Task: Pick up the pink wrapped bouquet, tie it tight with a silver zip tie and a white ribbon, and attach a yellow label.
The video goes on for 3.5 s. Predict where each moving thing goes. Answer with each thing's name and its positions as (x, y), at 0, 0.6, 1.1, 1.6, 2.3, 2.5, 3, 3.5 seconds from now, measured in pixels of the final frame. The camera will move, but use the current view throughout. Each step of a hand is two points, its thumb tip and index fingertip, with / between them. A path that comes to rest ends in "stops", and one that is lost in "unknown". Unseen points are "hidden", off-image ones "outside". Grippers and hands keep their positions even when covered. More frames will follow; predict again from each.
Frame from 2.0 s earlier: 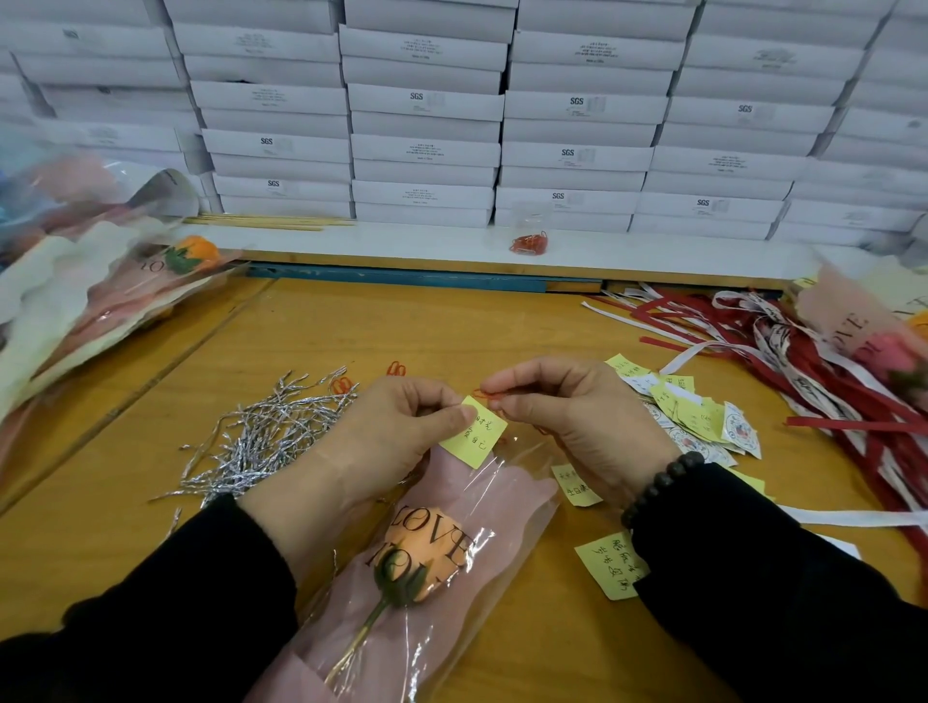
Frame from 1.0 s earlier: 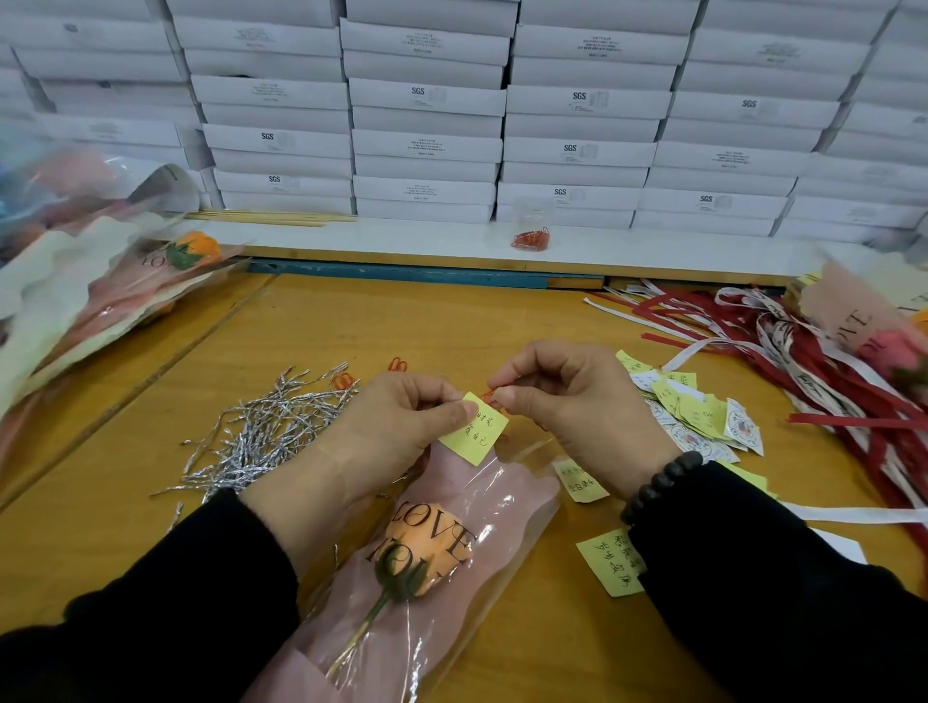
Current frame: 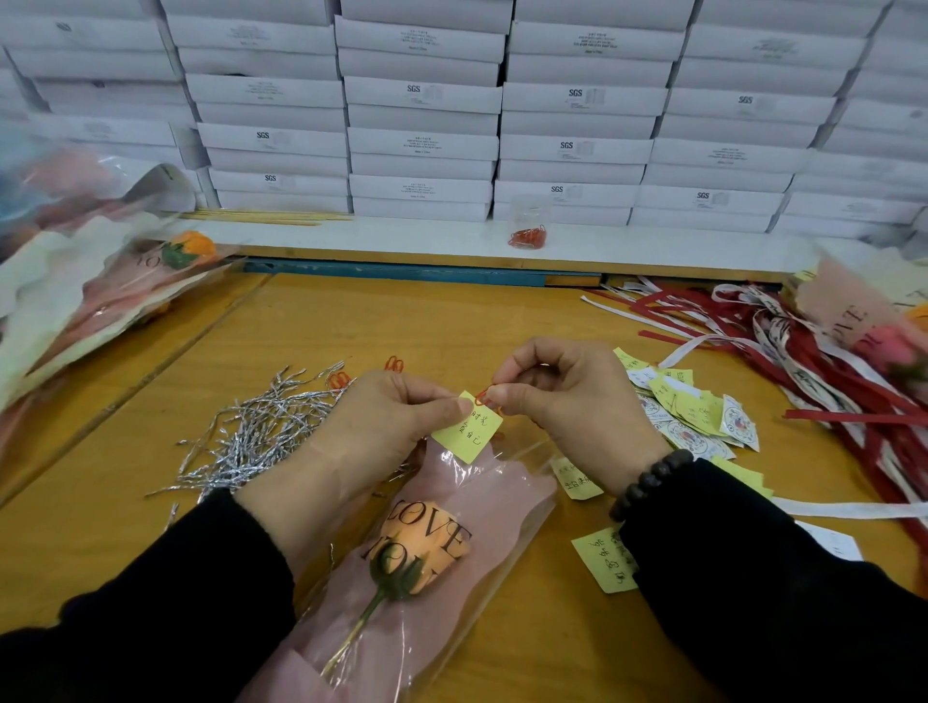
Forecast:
pink wrapped bouquet with orange rose: (383, 600) (380, 599) (376, 588) (425, 519) (397, 415) (430, 405) hidden hidden
yellow handwritten label: (468, 429) (462, 430) (454, 406) (526, 332) (323, 251) (296, 241) hidden hidden
red paper clip: (480, 399) (470, 418) (461, 398) (532, 330) (329, 247) (299, 236) hidden hidden
left hand: (472, 406)/(482, 413) (472, 403)/(482, 415) (467, 382)/(468, 418) (476, 460)/(500, 439) (363, 324)/(344, 311) (363, 316)/(339, 297) unknown
right hand: (480, 396)/(492, 387) (471, 404)/(481, 410) (479, 440)/(482, 438) (566, 332)/(569, 327) (385, 479)/(432, 474) (437, 471)/(451, 433) unknown

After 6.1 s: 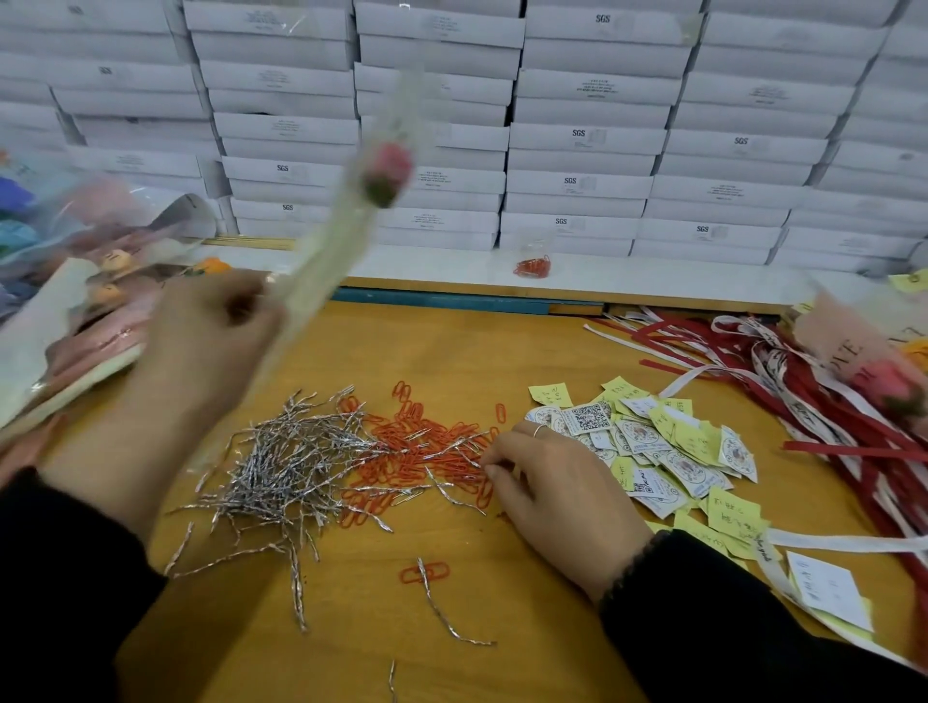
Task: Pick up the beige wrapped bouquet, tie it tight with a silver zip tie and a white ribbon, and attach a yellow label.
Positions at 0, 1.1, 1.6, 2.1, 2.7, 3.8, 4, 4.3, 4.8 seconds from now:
beige wrapped bouquet with pink rose: (302, 297) (481, 436) (481, 438) (488, 443) (487, 450) (494, 451) stops
left hand: (266, 296)/(281, 297) (485, 445)/(484, 427) (486, 440)/(486, 422) (478, 428)/(486, 429) (484, 434)/(483, 435) (489, 439)/(490, 449) (493, 441)/(494, 452) (494, 441)/(498, 459) (500, 446)/(501, 455)
right hand: (484, 448)/(476, 454) (499, 418)/(509, 432) (493, 415)/(499, 420) (494, 437)/(504, 435) (482, 438)/(488, 453) (490, 440)/(488, 441) (491, 441)/(494, 447) (489, 440)/(497, 447) (494, 430)/(493, 441)

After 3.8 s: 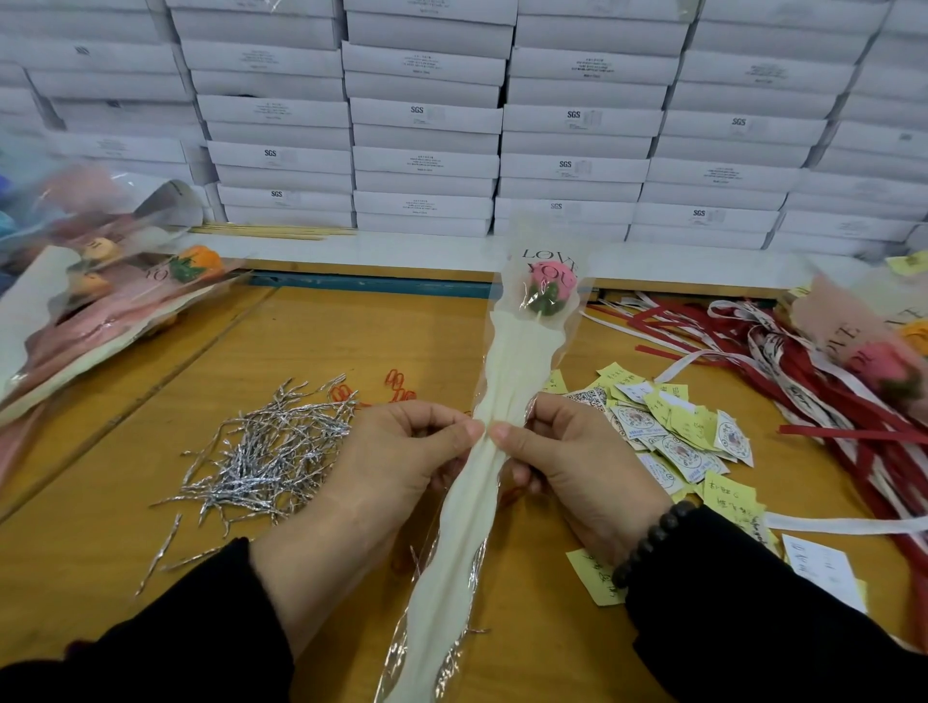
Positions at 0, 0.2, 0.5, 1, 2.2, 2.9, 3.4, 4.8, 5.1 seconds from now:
beige wrapped bouquet with pink rose: (487, 438) (487, 438) (487, 438) (488, 438) (486, 436) (486, 433) (485, 435) (423, 422) (457, 431)
silver twist tie: hidden hidden hidden hidden hidden hidden hidden (501, 371) (463, 408)
left hand: (482, 426)/(483, 436) (486, 428)/(487, 439) (487, 428)/(491, 446) (493, 433)/(494, 442) (503, 442)/(496, 438) (490, 414)/(502, 448) (493, 416)/(501, 438) (439, 400)/(437, 392) (472, 416)/(472, 424)
right hand: (483, 427)/(481, 429) (484, 428)/(488, 435) (482, 427)/(490, 435) (487, 417)/(487, 428) (488, 427)/(505, 424) (485, 430)/(483, 429) (484, 431)/(483, 428) (510, 393)/(512, 409) (478, 416)/(467, 416)

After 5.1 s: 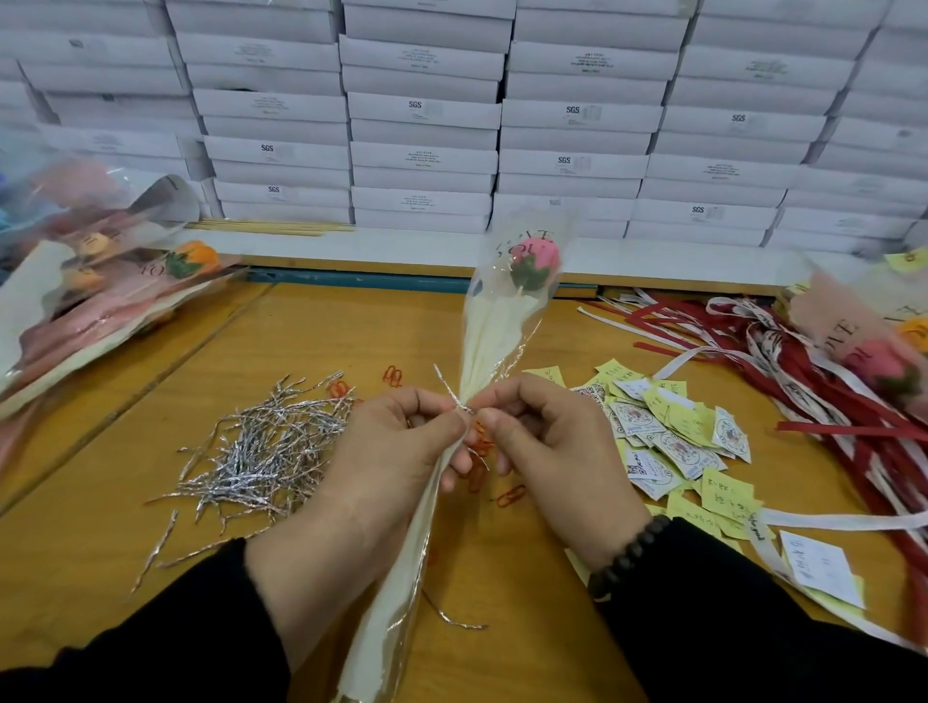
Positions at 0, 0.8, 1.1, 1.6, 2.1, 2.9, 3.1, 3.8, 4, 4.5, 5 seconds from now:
silver twist tie: (461, 404) (464, 411) (472, 413) (471, 414) (476, 418) (478, 421) (480, 422) (476, 417) stops
left hand: (470, 413)/(470, 420) (455, 391)/(470, 427) (465, 401)/(475, 433) (462, 392)/(442, 395) (478, 401)/(486, 417) (477, 402)/(497, 436) (473, 399)/(496, 428) (475, 399)/(495, 436) (469, 399)/(486, 417) (470, 396)/(470, 394) (484, 392)/(485, 418)
right hand: (476, 412)/(465, 413) (481, 418)/(476, 417) (476, 427)/(466, 406) (473, 421)/(462, 388) (478, 421)/(466, 391) (483, 421)/(491, 396) (485, 410)/(493, 406) (486, 419)/(485, 429) (476, 415)/(467, 435) (474, 417)/(472, 423) (488, 411)/(495, 425)

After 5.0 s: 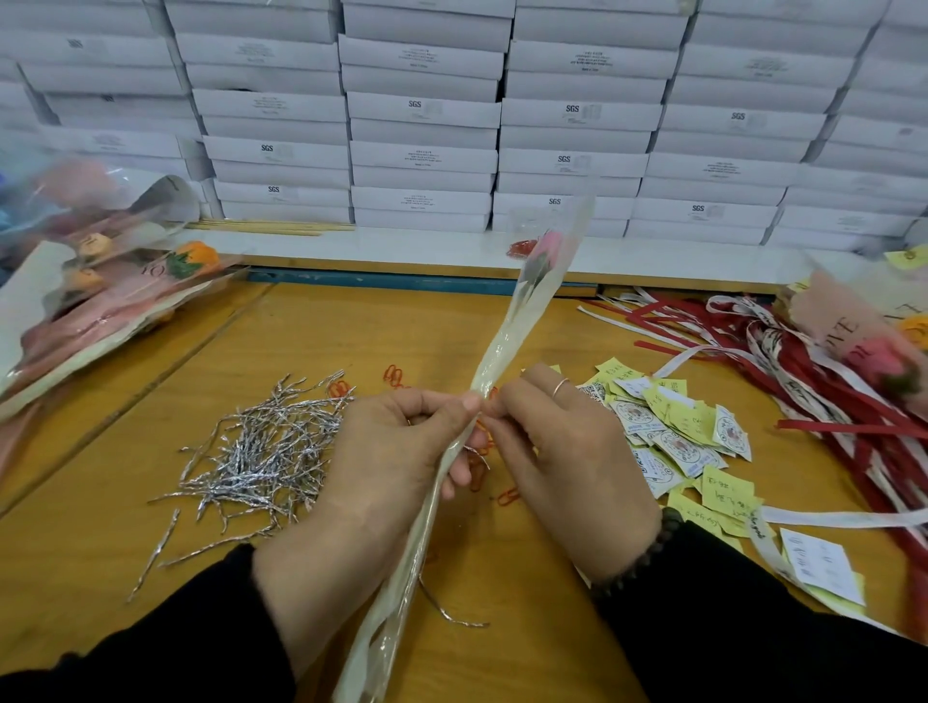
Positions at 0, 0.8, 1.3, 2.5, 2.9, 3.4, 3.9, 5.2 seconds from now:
beige wrapped bouquet with pink rose: (465, 423) (454, 422) (450, 421) (468, 425) (444, 426) (444, 426) (450, 420) (462, 433)
left hand: (485, 391)/(485, 417) (465, 389)/(471, 431) (468, 387)/(468, 420) (487, 397)/(478, 416) (459, 397)/(455, 410) (463, 401)/(460, 411) (468, 400)/(458, 404) (473, 422)/(480, 429)
right hand: (489, 410)/(496, 424) (467, 413)/(465, 416) (491, 407)/(475, 402) (469, 422)/(474, 441) (455, 467)/(424, 457) (428, 480)/(394, 454) (438, 419)/(439, 466) (532, 384)/(526, 384)

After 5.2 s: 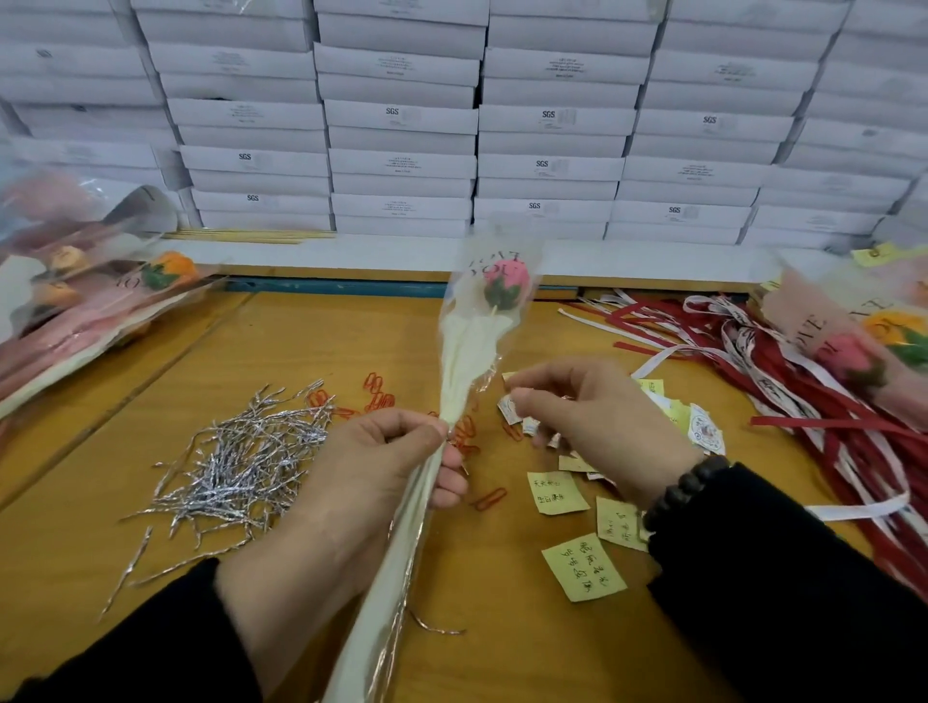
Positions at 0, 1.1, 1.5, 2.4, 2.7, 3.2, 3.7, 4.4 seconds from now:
beige wrapped bouquet with pink rose: (438, 439) (429, 429) (429, 430) (424, 424) (424, 422) (427, 416) (393, 412) (411, 415)
silver twist tie: (447, 426) (436, 416) (436, 416) (431, 411) (431, 408) (430, 393) hidden hidden
white ribbon: (829, 513) (829, 513) (829, 513) (758, 492) (719, 354) (474, 401) (482, 408) (458, 401)
left hand: (449, 428)/(455, 435) (437, 418)/(446, 425) (435, 417)/(447, 424) (431, 411)/(442, 415) (434, 406)/(447, 412) (434, 387)/(443, 402) (398, 380)/(424, 389) (420, 384)/(438, 398)
right hand: (507, 388)/(501, 388) (844, 403)/(839, 404) (769, 454)/(784, 453) (739, 490)/(752, 493) (703, 353)/(715, 361) (476, 409)/(483, 409) (497, 419)/(494, 419) (458, 428)/(465, 421)

